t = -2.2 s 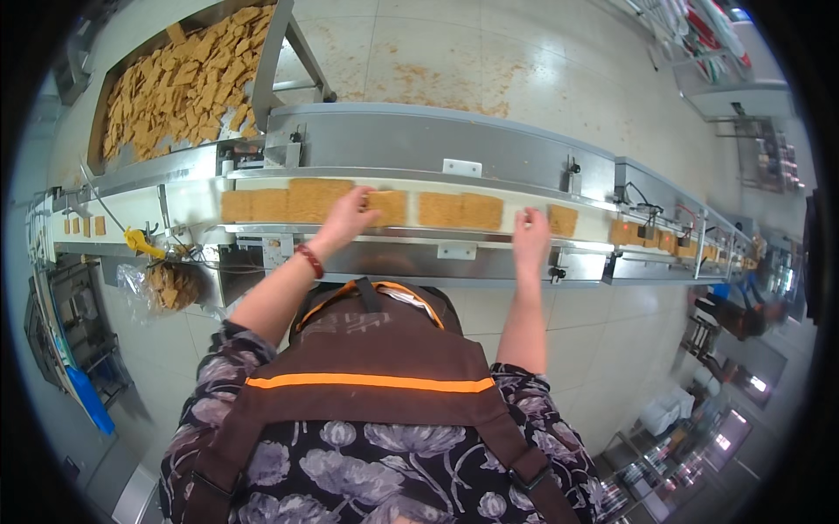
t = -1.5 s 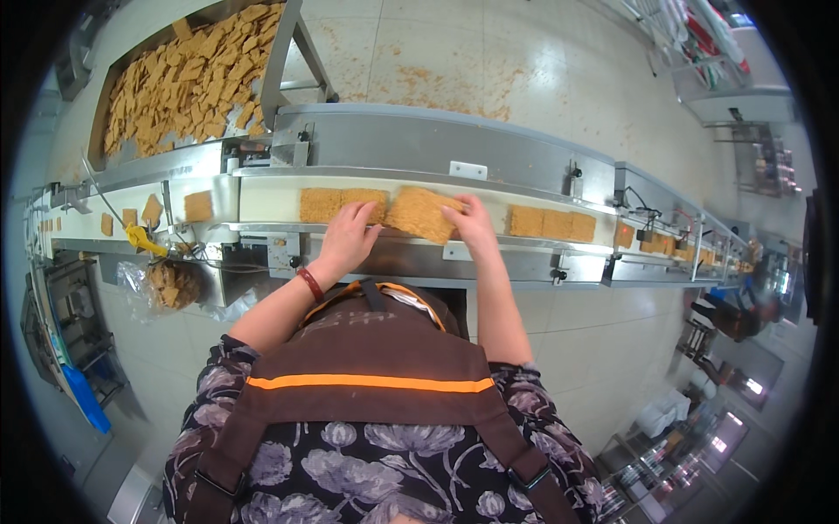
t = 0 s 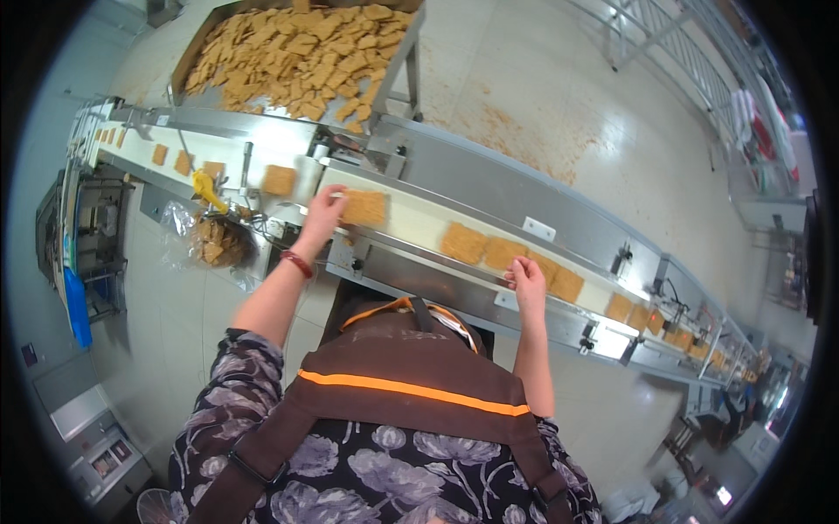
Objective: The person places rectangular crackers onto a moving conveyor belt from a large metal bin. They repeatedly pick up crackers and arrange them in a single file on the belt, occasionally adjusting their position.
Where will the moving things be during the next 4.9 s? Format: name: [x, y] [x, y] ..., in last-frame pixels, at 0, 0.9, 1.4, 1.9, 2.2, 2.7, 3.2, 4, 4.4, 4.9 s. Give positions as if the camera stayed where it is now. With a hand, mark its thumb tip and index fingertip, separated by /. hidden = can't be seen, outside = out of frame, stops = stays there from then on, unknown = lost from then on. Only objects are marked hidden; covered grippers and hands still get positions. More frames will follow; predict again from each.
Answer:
rectangular golden cracker: hidden hidden hidden hidden hidden hidden hidden [253, 38] [298, 58] [398, 228]
rectangular golden cracker: hidden hidden hidden hidden hidden hidden hidden [322, 35] [362, 118] [438, 228]
left hand: [346, 198]/[346, 190] [210, 509]/[257, 480] [220, 515]/outside [394, 280]/[398, 269] [376, 257]/[370, 251] [320, 159]/[323, 156] [294, 75]/[293, 84] [262, 49]/[253, 42] [282, 57]/[288, 55] [384, 226]/[399, 208]
right hand: [516, 261]/[513, 258] [479, 242]/[478, 249] [477, 241]/[477, 248] [484, 240]/[482, 245] [484, 238]/[483, 244] [463, 222]/[463, 229] [331, 144]/[333, 149] [332, 39]/[341, 40] [377, 123]/[389, 111] [444, 240]/[454, 234]

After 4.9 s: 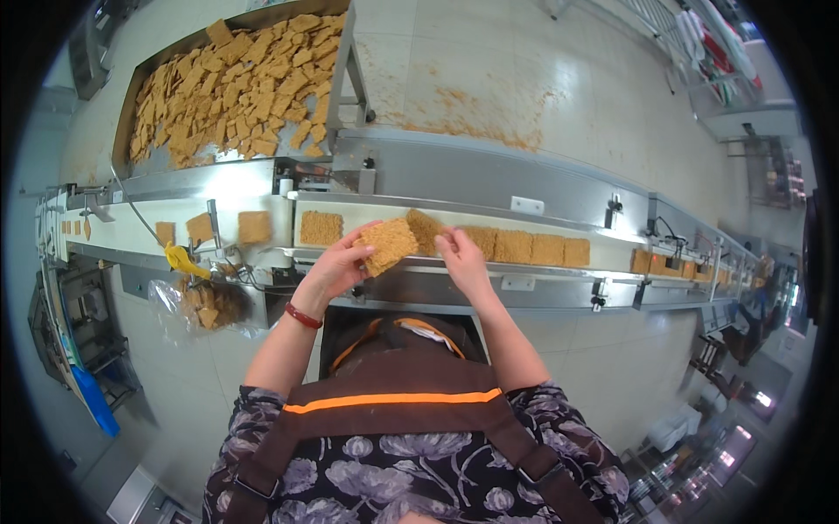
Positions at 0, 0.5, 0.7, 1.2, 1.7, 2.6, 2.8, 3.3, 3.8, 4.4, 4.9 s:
rectangular golden cracker: [388, 245] [418, 242] [420, 242] [320, 228] [317, 228] hidden hidden hidden hidden hidden hidden
rectangular golden cracker: [426, 231] [477, 229] [480, 231] [540, 242] hidden hidden hidden hidden hidden hidden hidden
left hand: [374, 248]/[382, 224] [403, 249]/[405, 230] [402, 245]/[404, 228] [310, 221]/[307, 209] [334, 241]/[325, 223] [417, 267]/[430, 243] [414, 263]/[422, 242] [331, 203]/[329, 195] [204, 94]/[196, 87] [185, 75]/[187, 75] [219, 31]/[219, 28]
right hand: [436, 242]/[443, 232] [493, 239]/[489, 238] [499, 240]/[499, 240] [551, 244]/[555, 245] [445, 236]/[449, 231] [511, 248]/[515, 244] [524, 251]/[528, 256] [494, 228]/[499, 233] [439, 202]/[443, 206] [256, 43]/[265, 29] [269, 41]/[270, 33]

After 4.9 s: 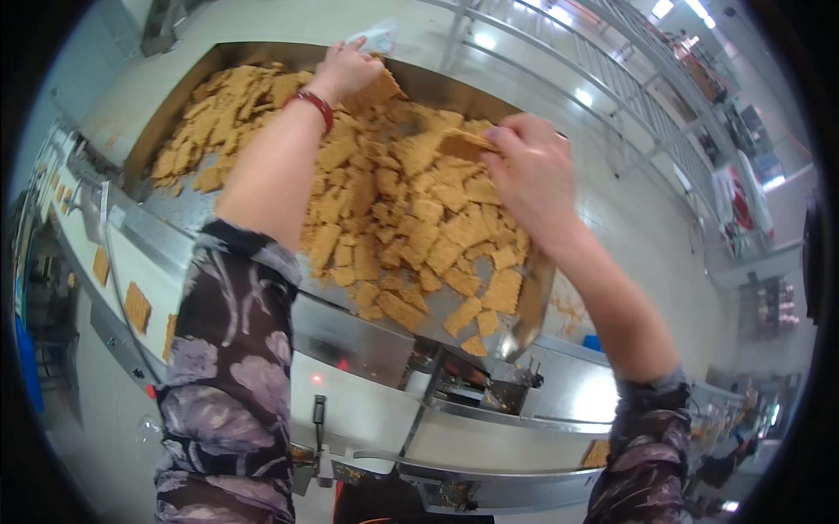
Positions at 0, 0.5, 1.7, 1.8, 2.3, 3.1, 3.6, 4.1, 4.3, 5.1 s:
rectangular golden cracker: [374, 86] [379, 101] [572, 467] [569, 476] [574, 484] [555, 488] [529, 490] [515, 474] [462, 451] hidden
rectangular golden cracker: [467, 144] [611, 463] hidden hidden hidden hidden hidden hidden hidden hidden
rectangular golden cracker: hidden hidden hidden [584, 448] [636, 454] [619, 453] hidden hidden hidden hidden
rectangular golden cracker: hidden hidden hidden hidden hidden hidden [573, 445] [612, 441] [618, 444] hidden
left hand: [370, 70]/[369, 66] [356, 78]/[359, 67] [563, 457]/[554, 458] [564, 464]/[553, 463] [573, 475]/[572, 462] [557, 479]/[546, 475] [525, 495]/[518, 478] [501, 484]/[491, 456] [447, 455]/[431, 427] [484, 463]/[478, 443]
right hand: [498, 159]/[502, 147] [623, 469]/[622, 460] [605, 458]/[618, 447] [596, 451]/[609, 441] [642, 462]/[636, 464] [623, 447]/[622, 445] [578, 437]/[590, 434] [620, 450]/[623, 444] [626, 452]/[627, 452] [582, 456]/[584, 450]

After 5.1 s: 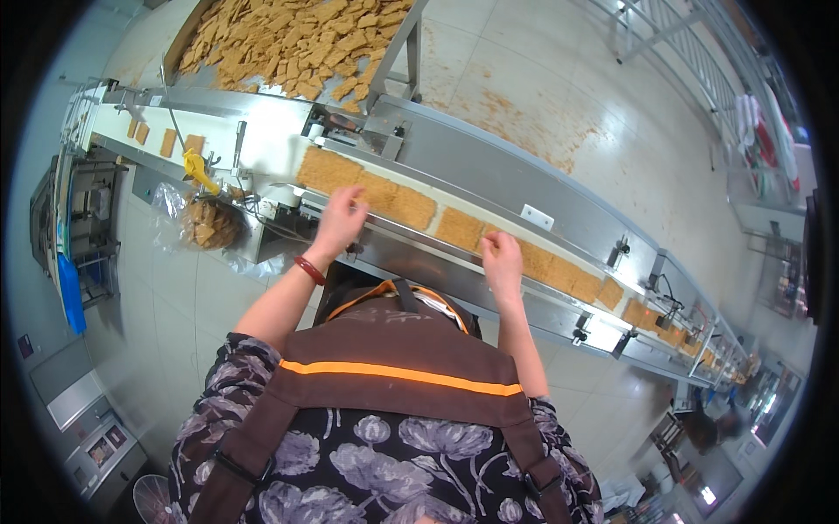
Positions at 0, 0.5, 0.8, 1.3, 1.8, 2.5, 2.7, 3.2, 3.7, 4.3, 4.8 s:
rectangular golden cracker: hidden [390, 191] [422, 197] [377, 182] [317, 173] hidden hidden hidden hidden hidden hidden
left hand: [364, 206]/[361, 189] [377, 200]/[352, 186] [404, 208]/[398, 194] [364, 189]/[359, 176] [303, 169]/[298, 152] [405, 233]/[409, 212] [418, 245]/[427, 222] [442, 261]/[455, 238] [375, 222]/[374, 202] [321, 128]/[319, 115] [311, 58]/[309, 55]
right hand: [484, 241]/[489, 237] [428, 209]/[438, 192] [440, 213]/[455, 198] [498, 239]/[510, 236] [446, 213]/[464, 207] [487, 242]/[501, 237] [460, 217]/[478, 211] [512, 260]/[517, 259] [524, 255]/[526, 260] [409, 170]/[415, 171] [370, 44]/[381, 38]

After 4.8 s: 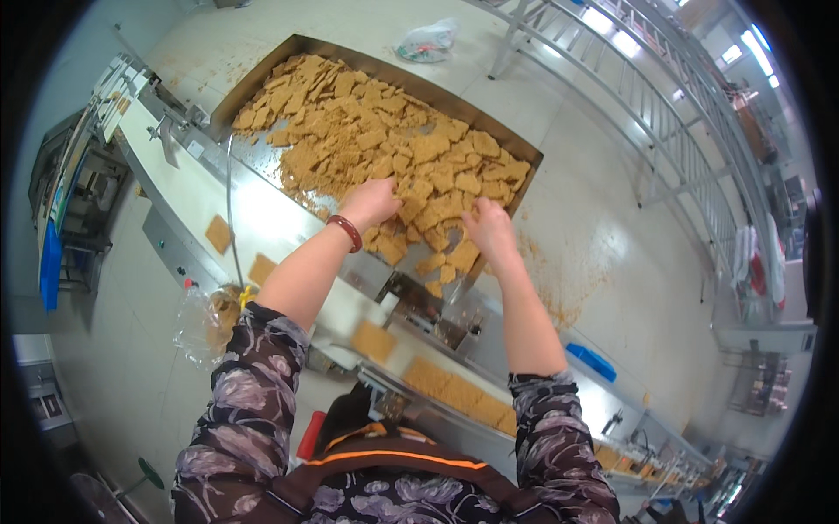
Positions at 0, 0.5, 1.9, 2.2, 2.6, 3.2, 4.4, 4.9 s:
rectangular golden cracker: hidden hidden [422, 367] [451, 386] hidden hidden hidden hidden
rectangular golden cracker: hidden hidden [454, 381] [481, 394] [509, 412] hidden hidden hidden
rectangular golden cracker: hidden hidden hidden hidden hidden hidden [522, 366] [476, 397]
left hand: [394, 201]/[388, 191] [408, 139]/[392, 111] [412, 363]/[427, 352] [437, 387]/[451, 366] [426, 411]/[434, 401] [419, 364]/[421, 356] [423, 224]/[412, 203] [409, 209]/[407, 189]
right hand: [465, 216]/[475, 209] [460, 164]/[454, 139] [472, 388]/[475, 382] [491, 403]/[498, 397] [498, 410]/[501, 407] [457, 296]/[461, 290] [537, 371]/[537, 364] [482, 404]/[498, 386]

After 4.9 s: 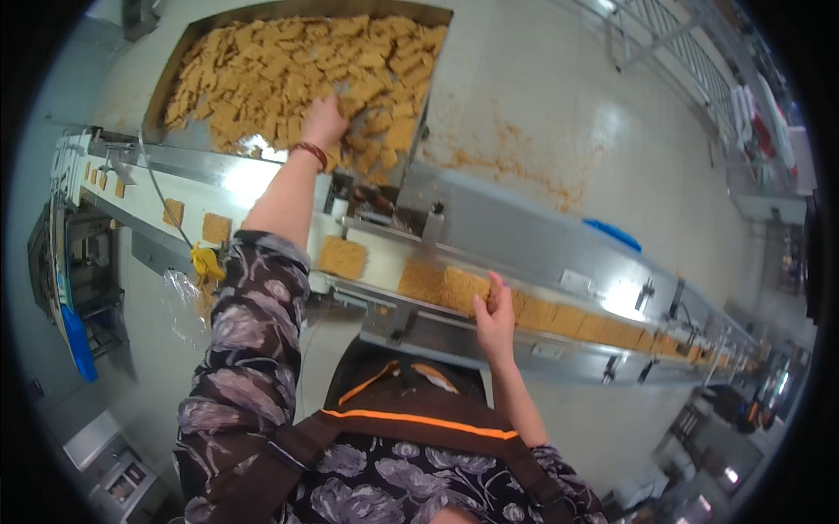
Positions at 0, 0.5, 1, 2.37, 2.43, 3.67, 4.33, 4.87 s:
rectangular golden cracker: [467, 290] [448, 281] [495, 293] hidden hidden hidden hidden hidden
rectangular golden cracker: hidden hidden hidden hidden hidden hidden [317, 68] [336, 59]
left hand: [342, 116]/[334, 99] [390, 190]/[389, 167] [420, 311]/[438, 286] [331, 82]/[325, 68] [336, 76]/[329, 64] [241, 120]/[214, 119] [275, 75]/[268, 71] [284, 65]/[277, 44]
right hand: [475, 296]/[489, 271] [463, 294]/[475, 278] [516, 303]/[530, 289] [386, 45]/[385, 37] [392, 33]/[392, 30] [355, 125]/[341, 107] [323, 120]/[318, 99] [351, 58]/[359, 41]

